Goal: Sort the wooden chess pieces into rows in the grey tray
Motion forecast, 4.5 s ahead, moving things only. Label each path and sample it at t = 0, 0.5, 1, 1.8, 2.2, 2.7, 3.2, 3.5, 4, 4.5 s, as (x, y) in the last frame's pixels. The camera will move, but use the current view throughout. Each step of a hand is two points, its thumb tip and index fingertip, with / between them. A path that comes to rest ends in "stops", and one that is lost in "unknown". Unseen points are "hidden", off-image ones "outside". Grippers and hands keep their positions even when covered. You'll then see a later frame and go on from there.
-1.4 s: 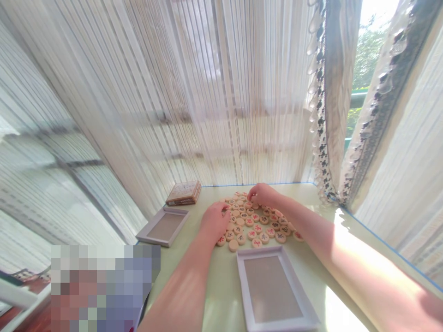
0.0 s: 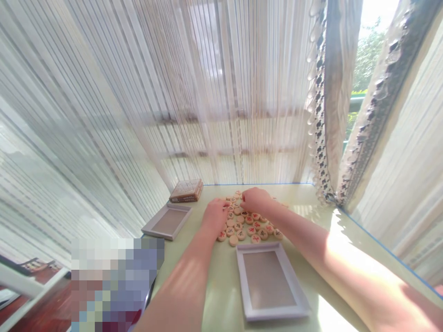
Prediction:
left hand: (228, 208)/(230, 207) (218, 206)/(223, 205) (219, 204)/(222, 202) (227, 204)/(227, 205) (227, 203)/(228, 206) (226, 203)/(229, 205) (214, 205)/(219, 202) (215, 206)/(220, 204) (219, 206)/(222, 205) (223, 218)/(221, 218)
right hand: (244, 205)/(246, 203) (243, 205)/(240, 202) (239, 202)/(233, 199) (239, 202)/(234, 200) (240, 202)/(234, 202) (232, 204)/(232, 200) (232, 203)/(234, 199) (234, 200)/(234, 202) (242, 200)/(240, 201) (234, 218)/(243, 213)

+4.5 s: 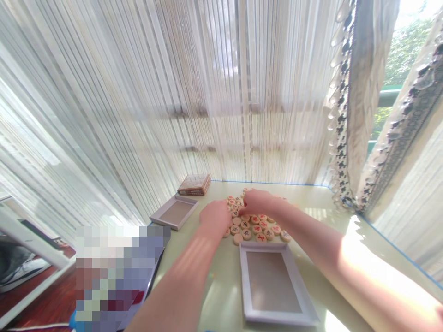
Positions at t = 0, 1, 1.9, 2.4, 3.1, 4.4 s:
left hand: (228, 213)/(226, 213) (226, 210)/(230, 211) (227, 213)/(231, 205) (220, 219)/(220, 216) (213, 209)/(219, 207) (214, 220)/(220, 216)
right hand: (239, 214)/(249, 211) (248, 219)/(244, 214) (247, 227)/(245, 216) (253, 222)/(248, 219) (232, 222)/(230, 222) (237, 221)/(244, 222)

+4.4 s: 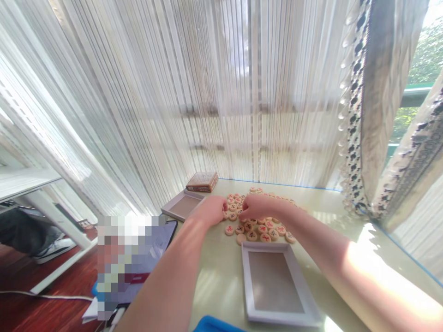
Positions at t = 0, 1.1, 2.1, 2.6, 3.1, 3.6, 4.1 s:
left hand: (220, 216)/(226, 212) (238, 205)/(242, 199) (231, 227)/(239, 222) (231, 228)/(241, 228) (242, 238)/(242, 238) (243, 227)/(241, 236) (243, 226)/(239, 237)
right hand: (242, 218)/(249, 220) (253, 204)/(252, 204) (276, 242)/(268, 237) (277, 246)/(269, 248) (274, 253)/(271, 254) (273, 245)/(272, 247) (273, 244)/(272, 246)

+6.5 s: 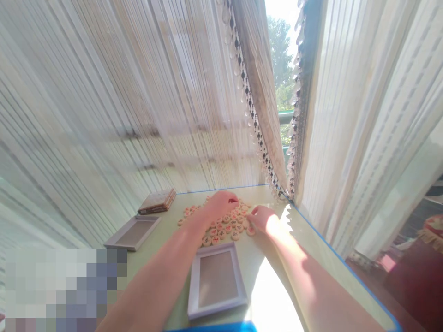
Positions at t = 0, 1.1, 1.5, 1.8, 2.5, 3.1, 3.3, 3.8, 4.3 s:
left hand: (238, 205)/(238, 207) (242, 221)/(243, 222) (238, 222)/(242, 225) (241, 220)/(241, 223) (242, 211)/(245, 215) (236, 212)/(243, 216) (236, 212)/(242, 217) (237, 209)/(244, 208) (236, 209)/(244, 208)
right hand: (249, 216)/(252, 218) (251, 228)/(249, 224) (251, 228)/(250, 224) (250, 221)/(252, 227) (250, 210)/(247, 212) (249, 212)/(249, 215) (247, 213)/(249, 214) (251, 211)/(249, 209) (257, 210)/(250, 206)

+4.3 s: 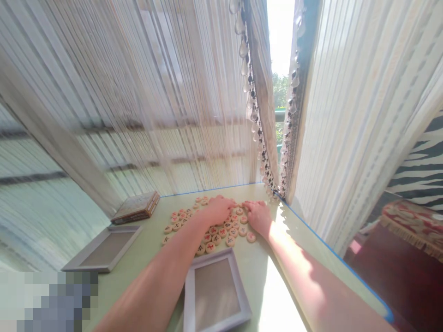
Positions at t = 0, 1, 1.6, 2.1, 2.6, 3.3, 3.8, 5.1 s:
left hand: (230, 211)/(238, 209) (219, 208)/(226, 205) (211, 207)/(217, 206) (217, 215)/(216, 212) (217, 206)/(219, 207) (218, 214)/(220, 212) (217, 207)/(219, 209) (210, 209)/(213, 209)

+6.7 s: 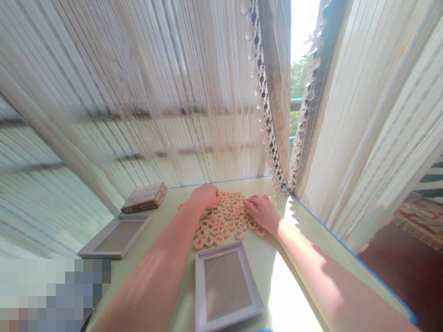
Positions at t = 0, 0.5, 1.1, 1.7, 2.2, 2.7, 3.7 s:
left hand: (218, 202)/(218, 201) (218, 204)/(220, 202) (223, 194)/(224, 197) (215, 193)/(220, 192) (214, 193)/(219, 193) (217, 195)/(220, 195) (216, 196)/(219, 197)
right hand: (245, 202)/(243, 207) (245, 202)/(244, 209) (253, 197)/(250, 198) (224, 190)/(223, 191) (222, 193)/(222, 192) (220, 197)/(218, 194) (231, 193)/(229, 190)

